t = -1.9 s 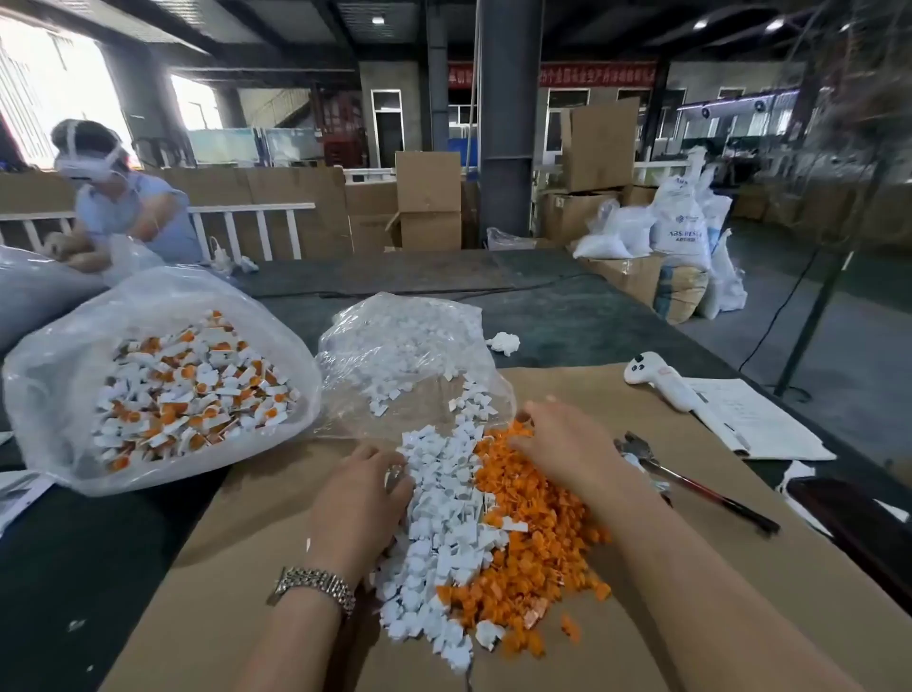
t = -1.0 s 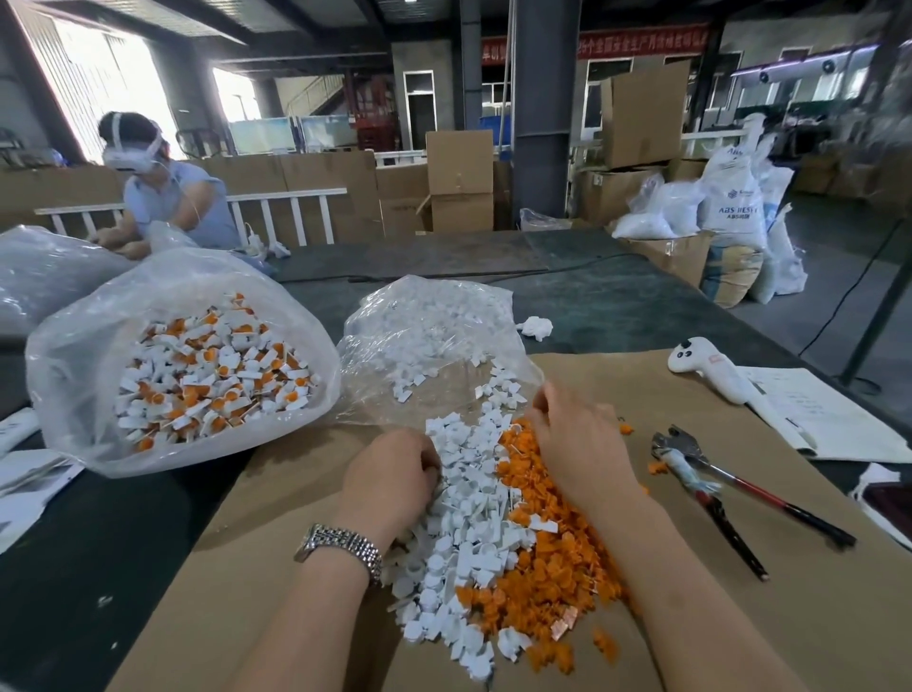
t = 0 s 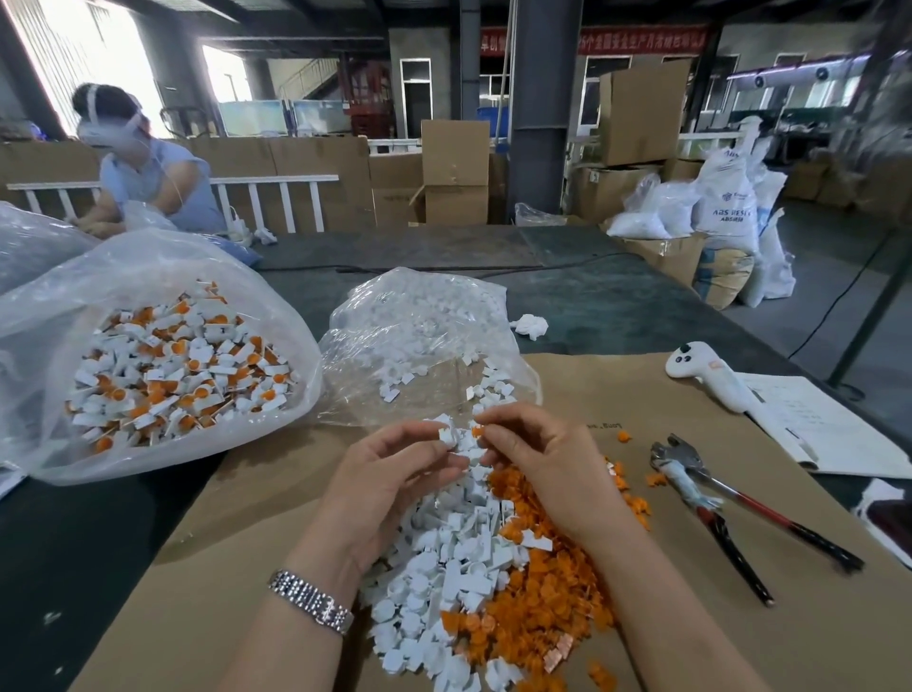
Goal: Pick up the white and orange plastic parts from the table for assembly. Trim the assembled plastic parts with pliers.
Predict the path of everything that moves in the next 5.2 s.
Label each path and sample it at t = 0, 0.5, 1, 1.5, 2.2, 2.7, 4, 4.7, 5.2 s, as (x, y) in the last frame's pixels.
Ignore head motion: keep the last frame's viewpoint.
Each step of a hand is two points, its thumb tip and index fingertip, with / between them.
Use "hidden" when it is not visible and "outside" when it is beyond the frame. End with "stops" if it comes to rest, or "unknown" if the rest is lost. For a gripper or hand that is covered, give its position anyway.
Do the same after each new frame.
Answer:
pliers with red and black handles: (710, 494) (710, 494) (710, 494) (710, 494) (800, 533) (670, 429) (475, 495) (461, 489) (507, 462)
small white plastic part: (447, 435) (458, 439) (457, 444) (457, 448) (436, 436) (429, 427) (408, 429) (406, 438) (397, 436)
small orange plastic part: (477, 431) (470, 445) (468, 445) (468, 449) (447, 445) (439, 432) (417, 427) (417, 426) (403, 427)
left hand: (446, 454)/(446, 436) (462, 465)/(456, 443) (468, 466)/(474, 431) (467, 469)/(470, 441) (443, 455)/(438, 438) (436, 440)/(438, 433) (421, 420)/(413, 428) (411, 423)/(413, 432) (403, 430)/(401, 443)
right hand: (489, 432)/(478, 420) (475, 443)/(470, 437) (478, 449)/(471, 442) (478, 451)/(471, 446) (670, 477)/(688, 458) (649, 444)/(665, 462) (426, 478)/(460, 517) (409, 463)/(448, 532) (479, 483)/(489, 492)

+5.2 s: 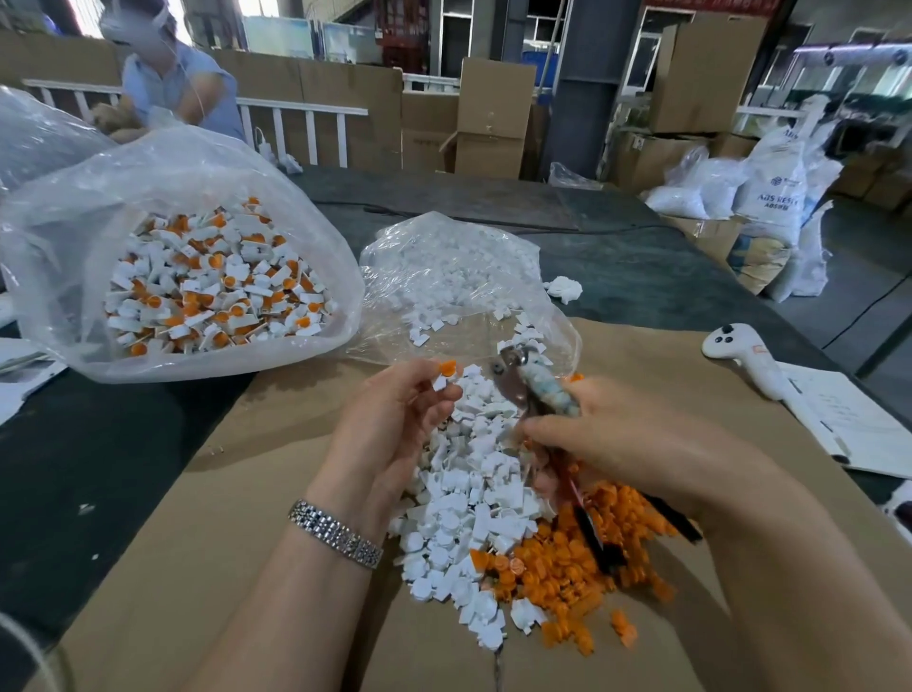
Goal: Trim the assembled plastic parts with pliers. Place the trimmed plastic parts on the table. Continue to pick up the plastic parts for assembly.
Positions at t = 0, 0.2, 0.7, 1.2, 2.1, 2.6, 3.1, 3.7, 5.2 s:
pliers with red and black handles: (560, 414) (553, 378) (543, 374) (539, 379) (526, 413) (529, 410) (622, 381) (605, 404) (670, 435)
small white plastic part: (440, 377) (482, 398) (491, 376) (490, 381) (464, 362) (466, 361) (461, 374) hidden (223, 432)
small orange plastic part: (447, 368) (490, 394) (498, 391) (507, 387) (478, 365) (481, 366) (469, 368) hidden (229, 441)
left hand: (445, 371)/(446, 383) (480, 391)/(485, 396) (495, 388)/(489, 385) (498, 400)/(490, 389) (476, 369)/(468, 366) (477, 370)/(474, 369) (452, 365)/(457, 365) (224, 430)/(227, 417) (475, 394)/(482, 373)
right hand: (524, 432)/(530, 442) (495, 402)/(519, 401) (504, 373)/(522, 406) (498, 393)/(513, 399) (475, 384)/(503, 457) (477, 381)/(508, 458) (586, 391)/(577, 408) (564, 408)/(596, 401) (531, 409)/(527, 396)

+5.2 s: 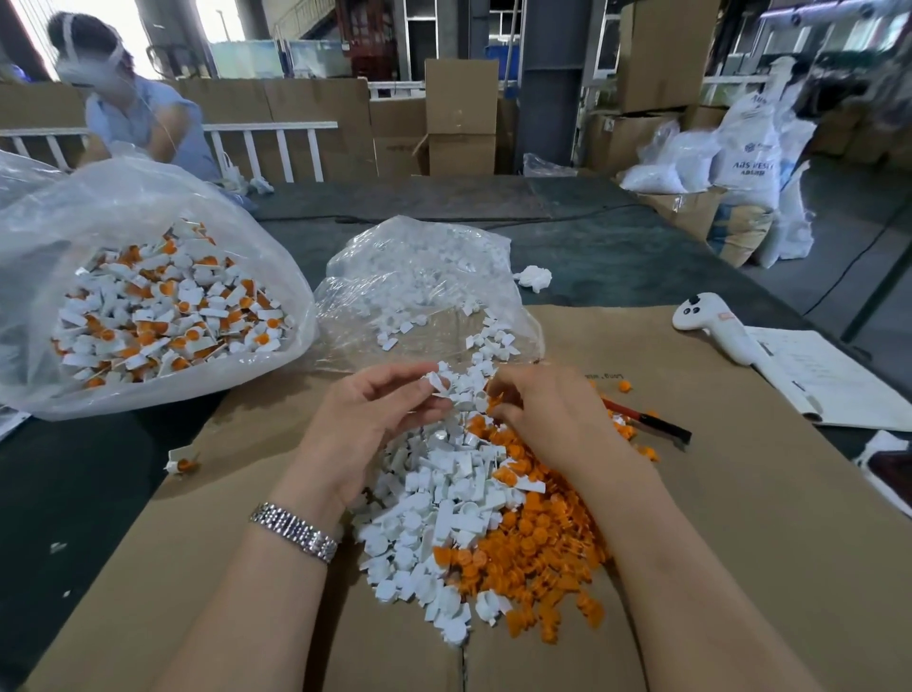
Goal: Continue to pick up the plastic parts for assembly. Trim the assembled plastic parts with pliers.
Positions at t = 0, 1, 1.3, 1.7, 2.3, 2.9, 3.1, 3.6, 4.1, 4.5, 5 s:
pliers with red and black handles: (627, 414) (627, 414) (627, 414) (627, 414) (627, 414) (570, 410) (571, 408) (481, 396) (452, 408) (457, 421) (449, 421)
small white plastic part: (436, 381) (457, 389) (461, 379) (442, 371) (437, 369) (427, 373) (423, 371) (393, 361) (392, 367) (401, 377) (399, 379)
small orange plastic part: hidden hidden (469, 378) (454, 376) (450, 378) (436, 377) (432, 376) (405, 362) (405, 369) (412, 376) (410, 377)
left hand: (428, 391)/(436, 370) (452, 390)/(463, 372) (461, 385)/(464, 373) (446, 384)/(454, 367) (448, 389)/(450, 378) (438, 387)/(434, 377) (436, 384)/(433, 374) (413, 359)/(413, 359) (416, 372)/(417, 369) (422, 378)/(422, 378) (421, 384)/(418, 383)
right hand: (493, 400)/(489, 388) (470, 383)/(458, 379) (475, 374)/(470, 373) (462, 390)/(456, 368) (454, 389)/(453, 369) (561, 427)/(590, 411) (560, 421)/(588, 409) (476, 410)/(488, 447) (444, 409)/(472, 449) (455, 423)/(483, 465) (449, 421)/(476, 456)

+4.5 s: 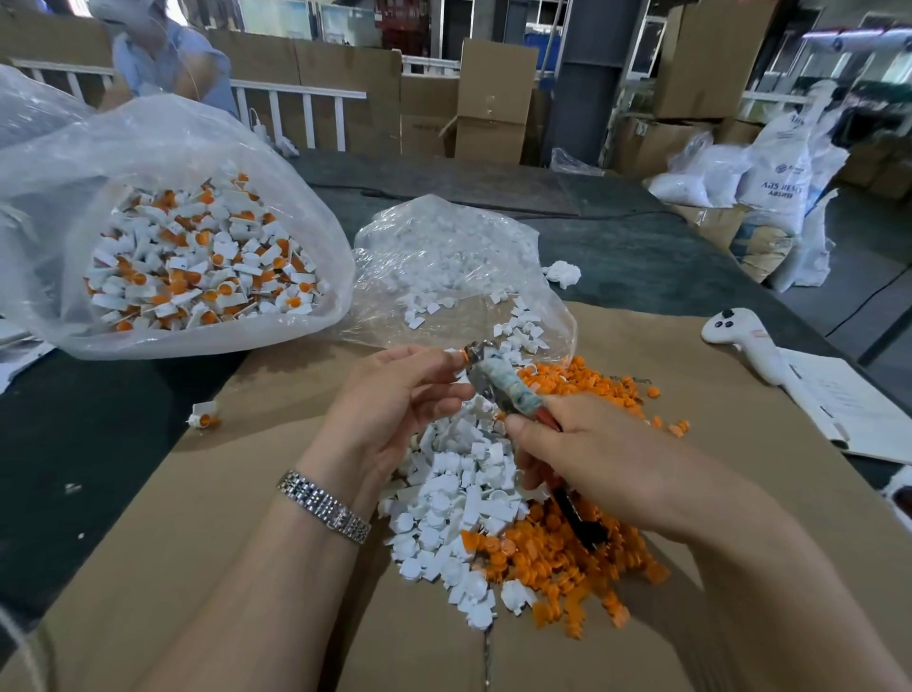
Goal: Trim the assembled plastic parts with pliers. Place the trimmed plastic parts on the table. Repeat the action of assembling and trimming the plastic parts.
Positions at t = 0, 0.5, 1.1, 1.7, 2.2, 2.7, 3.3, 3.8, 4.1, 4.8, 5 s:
pliers with red and black handles: (530, 408) (523, 407) (600, 372) (615, 398) (631, 394) (774, 455) stops
small white plastic part: (453, 357) (456, 358) (431, 373) (336, 397) (264, 415) stops
small orange plastic part: (465, 357) (467, 358) (440, 368) (348, 397) (274, 420) stops
small white plastic part: hidden hidden hidden hidden hidden (463, 357) (507, 384) (512, 382) (521, 387) (521, 380) (515, 378)
small orange plastic part: hidden hidden hidden hidden hidden hidden (559, 370) (545, 373) (542, 370) (528, 372) (525, 372)
left hand: (464, 361)/(460, 361) (465, 367)/(458, 366) (424, 351)/(431, 353) (324, 419)/(340, 405) (389, 423)/(400, 412) (465, 371)/(462, 349) (501, 401)/(511, 374) (505, 395)/(519, 367) (508, 383)/(537, 371) (516, 365)/(523, 367) (521, 379)/(520, 371)
right hand: (501, 410)/(523, 456) (491, 408)/(515, 446) (568, 381)/(596, 377) (579, 403)/(613, 401) (585, 384)/(607, 373) (537, 433)/(538, 428) (559, 379)/(563, 364) (559, 370)/(559, 361) (552, 366)/(557, 359) (533, 373)/(532, 367) (530, 379)/(528, 358)

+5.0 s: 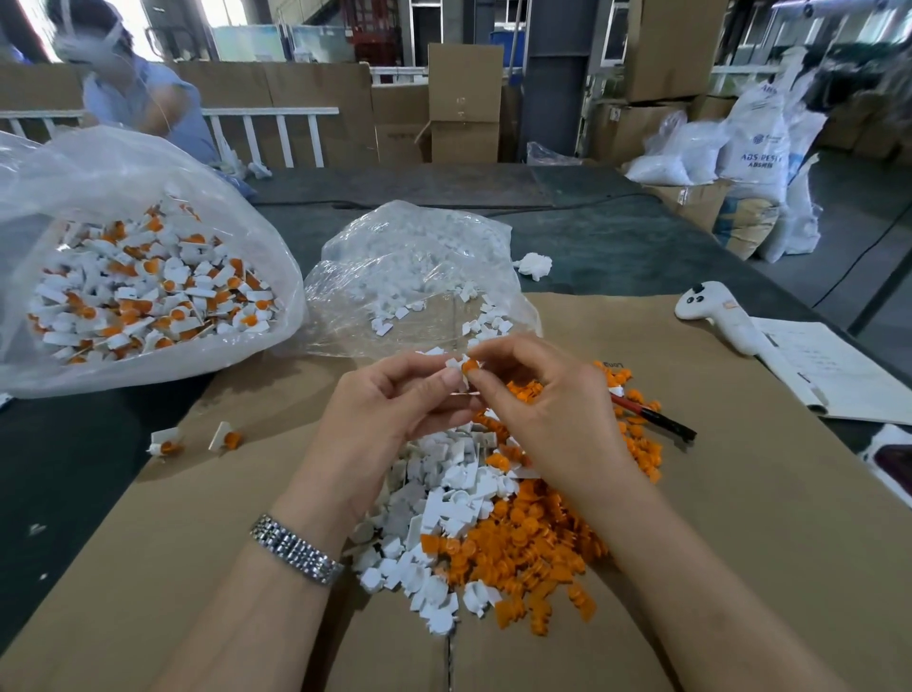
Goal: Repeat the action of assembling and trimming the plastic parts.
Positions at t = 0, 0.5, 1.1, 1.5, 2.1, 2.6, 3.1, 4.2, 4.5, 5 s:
pliers with red and black handles: (636, 408) (636, 408) (636, 408) (562, 369) (584, 347) (485, 395) (476, 410) (576, 387) (565, 390) hidden
small white plastic part: (457, 374) (453, 380) (451, 385) (443, 383) (423, 369) (403, 356) (410, 363) (208, 389) stops
small orange plastic part: (469, 367) (465, 378) (464, 387) (455, 382) (432, 368) (411, 355) (417, 366) (250, 378) (212, 380) (212, 380)
left hand: (460, 374)/(465, 366) (452, 378)/(460, 368) (456, 398)/(449, 394) (451, 391)/(443, 386) (435, 375)/(432, 376) (417, 358)/(413, 362) (424, 371)/(415, 378) (343, 397)/(346, 400) (378, 419)/(374, 421) (394, 389)/(394, 381)
right hand: (475, 373)/(470, 353) (473, 388)/(469, 362) (465, 395)/(464, 377) (538, 367)/(566, 344) (567, 350)/(589, 373) (470, 409)/(488, 445) (454, 416)/(484, 464) (554, 395)/(601, 387) (537, 391)/(585, 392) (536, 384)/(514, 375)

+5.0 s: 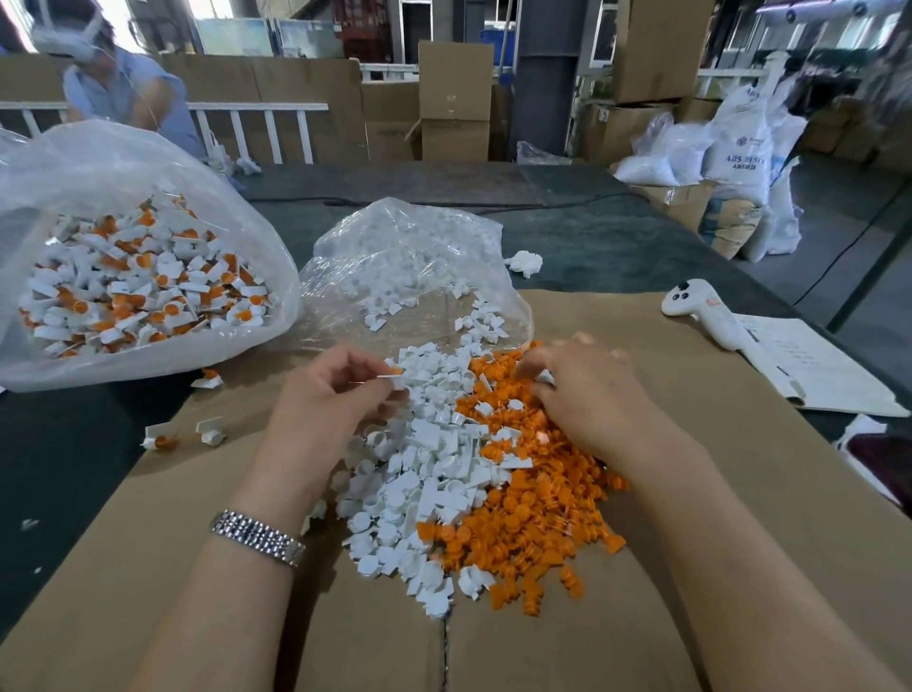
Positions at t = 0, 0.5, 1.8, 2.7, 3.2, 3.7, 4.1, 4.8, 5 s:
pliers with red and black handles: hidden hidden (617, 409) (617, 409) (617, 409) (617, 409) (617, 409) (558, 380) (564, 345)
small white plastic part: (390, 378) (422, 377) hidden hidden hidden hidden hidden hidden hidden
small white plastic part: hidden hidden (374, 369) (444, 398) (441, 380) (439, 389) (430, 395) (407, 375) (404, 371)
small orange plastic part: hidden hidden hidden (451, 387) (455, 373) (452, 384) (444, 394) (418, 374) (414, 368)
left hand: (390, 383)/(390, 374) (424, 398)/(435, 367) (383, 392)/(375, 387) (452, 415)/(451, 380) (435, 387)/(456, 371) (439, 398)/(434, 387) (441, 407)/(431, 397) (417, 384)/(410, 375) (413, 374)/(404, 368)
right hand: (529, 377)/(507, 369) (501, 349)/(496, 350) (512, 366)/(497, 360) (461, 383)/(451, 368) (461, 389)/(447, 358) (457, 396)/(451, 369) (447, 407)/(438, 380) (551, 386)/(573, 389) (543, 355)/(552, 364)

